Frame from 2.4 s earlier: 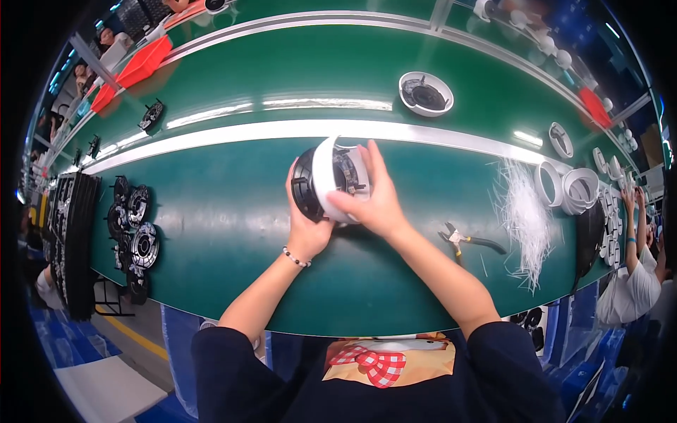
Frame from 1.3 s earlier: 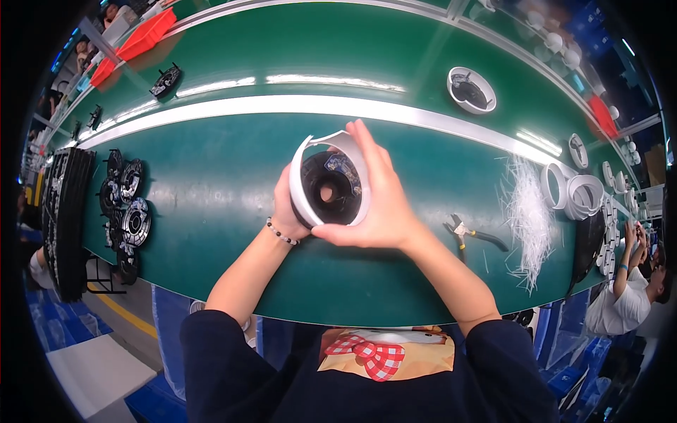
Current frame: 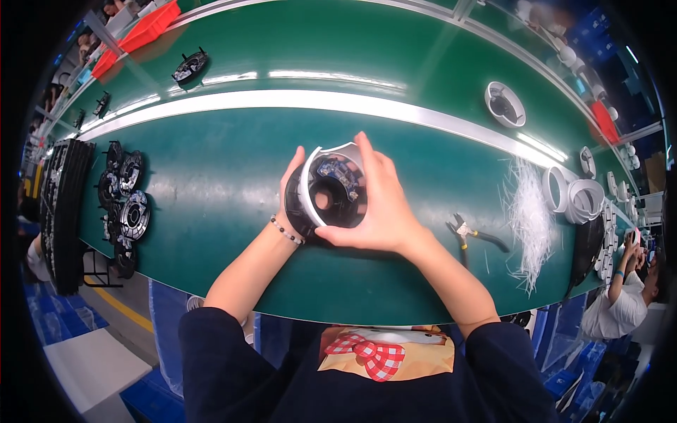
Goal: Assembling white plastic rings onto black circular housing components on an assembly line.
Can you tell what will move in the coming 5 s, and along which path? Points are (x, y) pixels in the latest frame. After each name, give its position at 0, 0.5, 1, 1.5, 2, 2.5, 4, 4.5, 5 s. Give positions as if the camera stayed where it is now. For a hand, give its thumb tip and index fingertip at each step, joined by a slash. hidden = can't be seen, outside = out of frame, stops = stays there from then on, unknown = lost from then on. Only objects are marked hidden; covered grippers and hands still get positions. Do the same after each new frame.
white plastic ring: (334, 188) (353, 169) (315, 190) (318, 186) (325, 164) (344, 75) (512, 111) stops
black circular housing: (320, 198) (309, 190) (315, 194) (319, 190) (327, 167) (341, 75) (510, 112) stops
white plastic ring: (554, 189) (554, 189) (554, 189) (554, 189) (554, 189) (556, 185) (384, 154) (371, 170) (370, 162)
black circular housing: (190, 68) (190, 68) (190, 68) (190, 68) (190, 68) (190, 68) (291, 145) (295, 157) (309, 155)
left hand: (301, 149)/(345, 154) (283, 140)/(339, 147) (295, 149)/(337, 146) (280, 143)/(343, 147) (335, 132)/(371, 132) (345, 55)/(352, 54) (290, 154)/(276, 135) (301, 163)/(291, 142) (313, 167)/(298, 140)
right hand: (326, 233)/(360, 135) (351, 176)/(386, 134) (319, 228)/(354, 137) (320, 221)/(359, 134) (337, 203)/(396, 120) (537, 160)/(546, 166) (374, 188)/(394, 116) (391, 211)/(361, 150) (368, 160)/(377, 128)

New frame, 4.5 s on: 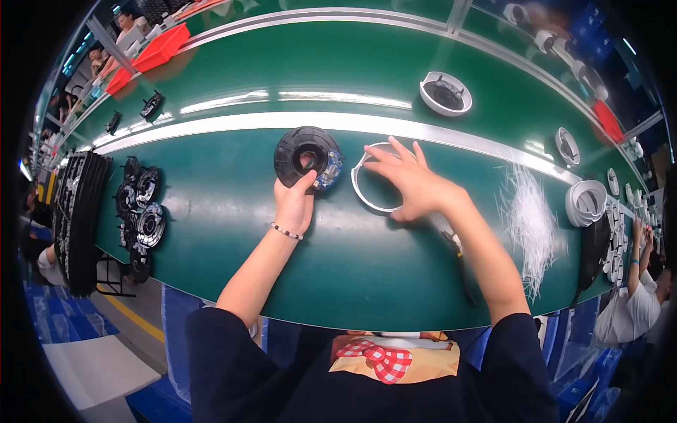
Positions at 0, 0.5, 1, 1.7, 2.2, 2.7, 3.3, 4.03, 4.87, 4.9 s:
white plastic ring: (381, 178) (379, 169) (340, 185) (344, 180) (335, 186) (333, 191) (340, 196) (369, 95) (391, 84) (391, 84)
black circular housing: (308, 160) (317, 158) (334, 184) (337, 183) (336, 188) (334, 194) (343, 197) (369, 96) (390, 86) (390, 86)
black circular housing: (152, 106) (152, 106) (152, 106) (152, 106) (152, 106) (152, 106) (152, 106) (152, 106) (210, 80) (206, 81)
left hand: (315, 170)/(306, 151) (326, 174)/(313, 149) (291, 157)/(343, 155) (303, 166)/(342, 158) (296, 163)/(342, 160) (299, 158)/(347, 163) (323, 174)/(349, 175) (329, 81)/(348, 85) (220, 87)/(208, 93) (232, 82)/(219, 89)
right hand: (400, 216)/(371, 158) (376, 165)/(385, 138) (339, 230)/(349, 139) (326, 213)/(370, 142) (320, 224)/(361, 144) (321, 226)/(355, 147) (323, 231)/(349, 158) (504, 174)/(525, 158) (622, 191)/(622, 185) unknown

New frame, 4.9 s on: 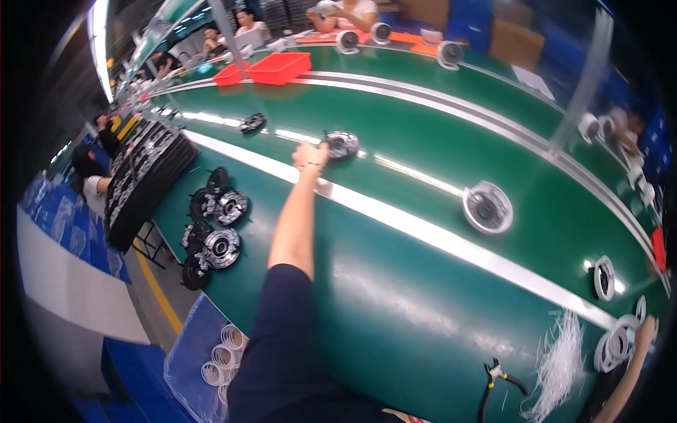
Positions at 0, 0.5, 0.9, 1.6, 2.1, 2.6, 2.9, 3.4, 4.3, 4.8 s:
white plastic ring: (630, 339) (640, 316) (460, 311) (443, 297) (431, 300) (420, 302) (424, 298) (426, 300) (507, 208) (507, 208)
black circular housing: (340, 145) (354, 169) (404, 278) (435, 307) (436, 331) (434, 334) (440, 330) (443, 328) (467, 218) (467, 218)
white plastic ring: hidden (590, 351) (590, 351) (590, 351) (590, 351) (590, 351) (590, 351) (590, 351) (608, 333) (451, 311)
black circular housing: (221, 247) (221, 247) (221, 247) (221, 247) (221, 247) (221, 247) (221, 247) (221, 247) (221, 247) (248, 252)
left hand: (351, 142)/(336, 141) (349, 165)/(349, 161) (388, 266)/(379, 246) (414, 302)/(401, 263) (401, 274)/(436, 282) (405, 278)/(439, 285) (404, 275)/(446, 286) (428, 295)/(452, 293) (417, 173)/(406, 160) (265, 271)/(259, 252)

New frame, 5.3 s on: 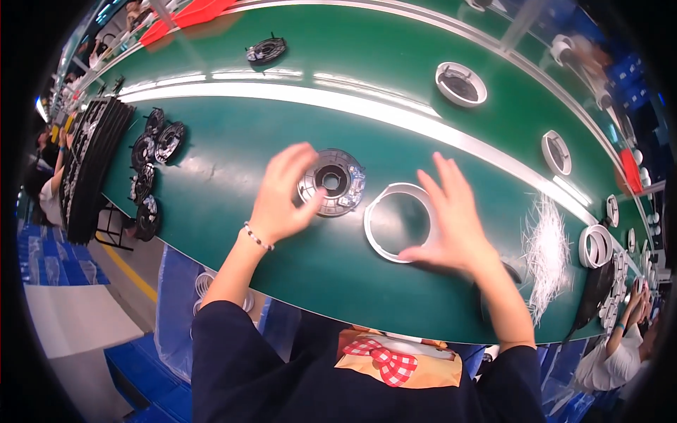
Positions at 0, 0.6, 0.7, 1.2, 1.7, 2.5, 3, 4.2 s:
white plastic ring: (401, 222) (433, 189) (431, 194) (410, 199) (416, 192) (463, 93) (548, 140) (548, 140)
black circular housing: (332, 182) (404, 187) (405, 197) (403, 200) (410, 195) (456, 93) (547, 141) (547, 141)
white plastic ring: (597, 245) (597, 245) (597, 245) (597, 245) (597, 245) (597, 245) (594, 252) (423, 193)
black circular housing: (267, 50) (267, 50) (267, 50) (267, 50) (267, 50) (267, 50) (356, 55) (356, 140)
left hand: (321, 192)/(317, 159) (387, 192)/(388, 165) (372, 176)/(402, 164) (359, 156)/(412, 165) (387, 152)/(427, 163) (417, 67)/(426, 72) (349, 45)/(336, 34) (338, 151)/(328, 125)
right hand: (411, 244)/(424, 186) (401, 217)/(458, 164) (393, 228)/(458, 159) (378, 237)/(444, 159) (388, 235)/(443, 151) (557, 194)/(570, 187) (587, 232)/(594, 242) (423, 228)/(437, 162)

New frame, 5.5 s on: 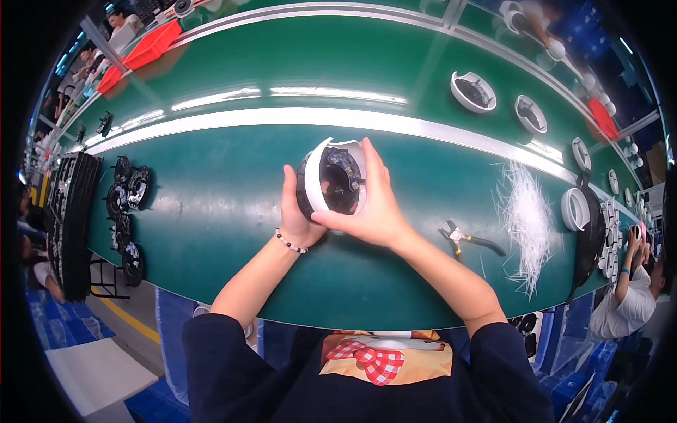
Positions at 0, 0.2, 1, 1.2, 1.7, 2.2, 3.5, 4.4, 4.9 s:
white plastic ring: (335, 180) (327, 188) (344, 175) (407, 142) (370, 70) (467, 101) stops
black circular housing: (328, 185) (328, 190) (346, 178) (408, 146) (370, 70) (465, 102) stops
white plastic ring: (575, 209) (575, 209) (575, 209) (575, 209) (567, 202) (592, 202) (369, 185) (345, 192) (338, 196)
black circular housing: (132, 264) (132, 264) (132, 264) (132, 264) (132, 264) (132, 252) (317, 181) (333, 196) (339, 200)
left hand: (284, 162)/(335, 153) (285, 162)/(337, 153) (319, 162)/(351, 149) (325, 117)/(350, 111) (314, 72)/(305, 70) (119, 236)/(103, 240) (307, 171)/(311, 158) (302, 165)/(344, 158) (295, 164)/(353, 167)
right hand: (319, 219)/(371, 141) (317, 230)/(362, 140) (325, 216)/(373, 134) (350, 187)/(406, 125) (561, 194)/(561, 198) (583, 193)/(587, 197) (356, 215)/(399, 154) (330, 227)/(388, 161) (329, 232)/(380, 157)

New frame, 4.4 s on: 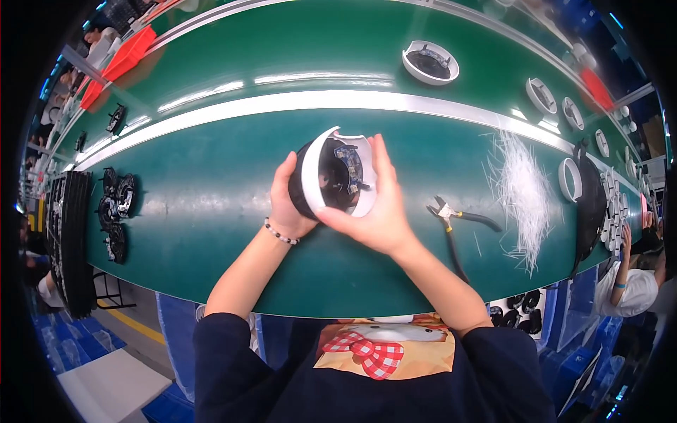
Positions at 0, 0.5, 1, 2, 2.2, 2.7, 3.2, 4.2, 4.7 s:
white plastic ring: (338, 174) (332, 180) (341, 163) (374, 47) stops
black circular housing: (326, 180) (333, 184) (343, 166) (375, 50) stops
white plastic ring: (570, 179) (570, 179) (570, 179) (530, 107) (402, 124) (331, 185) (322, 152) (311, 172) (319, 173)
black circular housing: (126, 196) (126, 196) (126, 196) (119, 189) (151, 171) (228, 168) (302, 163) (313, 169) (322, 174)
left hand: (288, 148)/(335, 137) (280, 148)/(346, 146) (322, 141)/(353, 129) (142, 176)/(127, 174) (180, 180)/(165, 170) (225, 152)/(215, 133) (302, 165)/(296, 147) (280, 143)/(322, 134) (278, 126)/(341, 134)
right hand: (324, 215)/(385, 136) (324, 220)/(375, 133) (326, 211)/(387, 118) (542, 141)/(545, 145) (439, 152)/(453, 146) (355, 217)/(341, 147) (318, 198)/(371, 106) (324, 222)/(339, 118) (338, 223)/(338, 120)

